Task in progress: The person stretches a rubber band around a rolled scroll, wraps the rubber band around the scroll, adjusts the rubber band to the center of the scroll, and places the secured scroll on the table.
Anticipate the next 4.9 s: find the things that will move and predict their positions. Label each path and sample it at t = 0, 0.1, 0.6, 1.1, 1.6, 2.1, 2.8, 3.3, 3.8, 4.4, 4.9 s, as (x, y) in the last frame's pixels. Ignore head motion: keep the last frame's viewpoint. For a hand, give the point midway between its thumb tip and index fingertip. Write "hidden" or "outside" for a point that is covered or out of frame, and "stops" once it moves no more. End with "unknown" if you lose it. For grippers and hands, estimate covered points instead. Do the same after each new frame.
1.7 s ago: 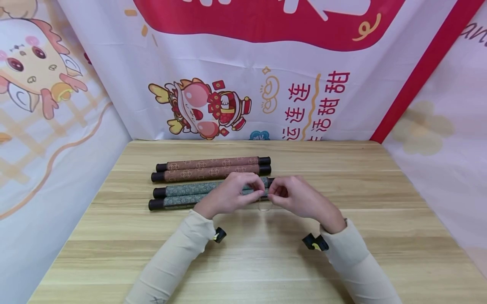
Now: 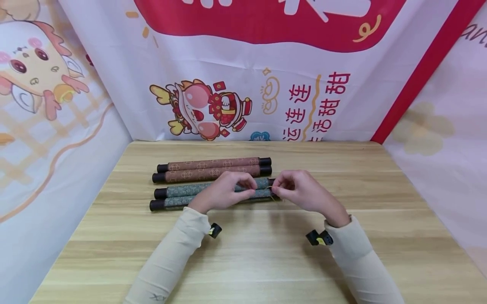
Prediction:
brown patterned scroll: (212, 170) (212, 170) (212, 170) (212, 170) (212, 170) (212, 170) (211, 164) (206, 161) (202, 179) (206, 198) (211, 210)
yellow rubber band: (271, 192) (275, 192) (279, 189) (281, 189) (282, 189) (282, 190) (285, 192) stops
left hand: (252, 190) (247, 187) (226, 168) (220, 168) (218, 173) (218, 174) (214, 168) (214, 160) (208, 181) (210, 202) (218, 210)
right hand: (270, 191) (271, 190) (277, 184) (278, 184) stops

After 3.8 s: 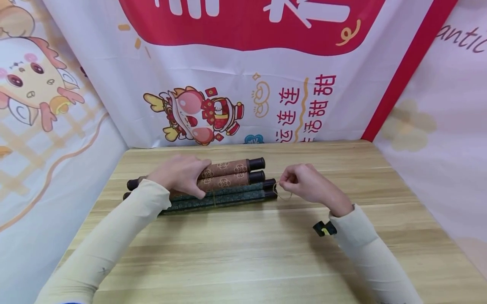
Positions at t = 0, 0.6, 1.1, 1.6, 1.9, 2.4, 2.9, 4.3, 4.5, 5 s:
brown patterned scroll: (196, 181) (200, 199) (206, 211) (211, 210) (213, 206) (212, 202) (215, 206) (218, 204) (220, 205) (221, 210)
yellow rubber band: (282, 191) (278, 190) (279, 191) (277, 191) (277, 186) (274, 182) (272, 189) (270, 187) (268, 189) (262, 190)
left hand: (203, 183) (205, 203) (213, 211) (217, 211) (217, 208) (215, 205) (221, 210) (224, 206) (225, 208) (236, 209)
right hand: (277, 185) (275, 185) (274, 185) (273, 189) (274, 188) (273, 190) (272, 186) (269, 199) (267, 196) (259, 186)

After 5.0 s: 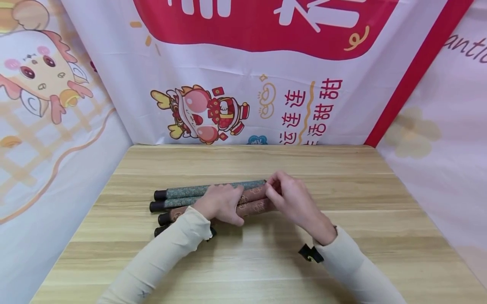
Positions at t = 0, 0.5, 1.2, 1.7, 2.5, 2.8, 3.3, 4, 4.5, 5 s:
brown patterned scroll: (225, 209) (221, 212) (219, 198) (213, 194) (219, 196) (218, 196) (218, 201) (225, 211) (226, 204) (227, 201)
yellow rubber band: (266, 190) (264, 188) (262, 186) (264, 183) (263, 188) (263, 188) (272, 177) (277, 197) (272, 188) hidden
left hand: (239, 208) (266, 207) (262, 183) (258, 179) (265, 176) (261, 171) (259, 178) (270, 189) (279, 189) (281, 186)
right hand: (264, 187) (259, 184) (258, 205) (262, 207) (249, 216) (259, 216) (287, 203) (282, 208) (286, 176) (278, 168)

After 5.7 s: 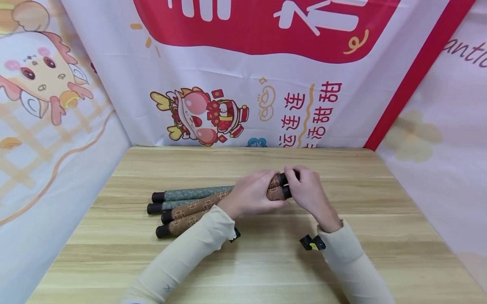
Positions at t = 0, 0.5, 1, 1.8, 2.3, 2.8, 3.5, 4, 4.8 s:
brown patterned scroll: (228, 203) (229, 203) (229, 203) (233, 202) (232, 202) (235, 201) (234, 202) (235, 201) (239, 200)
yellow rubber band: hidden (260, 191) (255, 191) (253, 193) hidden hidden hidden (239, 200) (241, 198)
left hand: (279, 191) (266, 194) (263, 195) (259, 197) (272, 193) (263, 193) (250, 199) (243, 201) (247, 200)
right hand: (281, 171) (282, 172) (282, 172) (283, 170) (284, 170) (287, 167) (287, 165) (289, 167) (294, 168)

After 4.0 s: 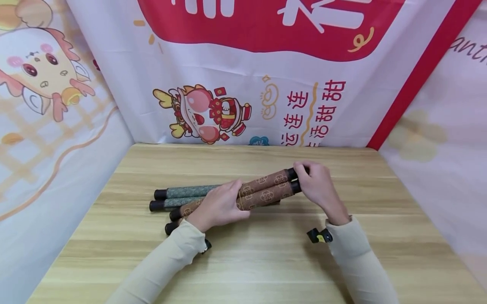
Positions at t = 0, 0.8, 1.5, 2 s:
brown patterned scroll: (237, 199) (241, 198) (231, 195) (214, 165)
yellow rubber band: (240, 198) (243, 197) (231, 194) (218, 164)
left hand: (244, 200) (248, 198) (234, 195) (221, 168)
right hand: (291, 166) (296, 167) (288, 170) (285, 191)

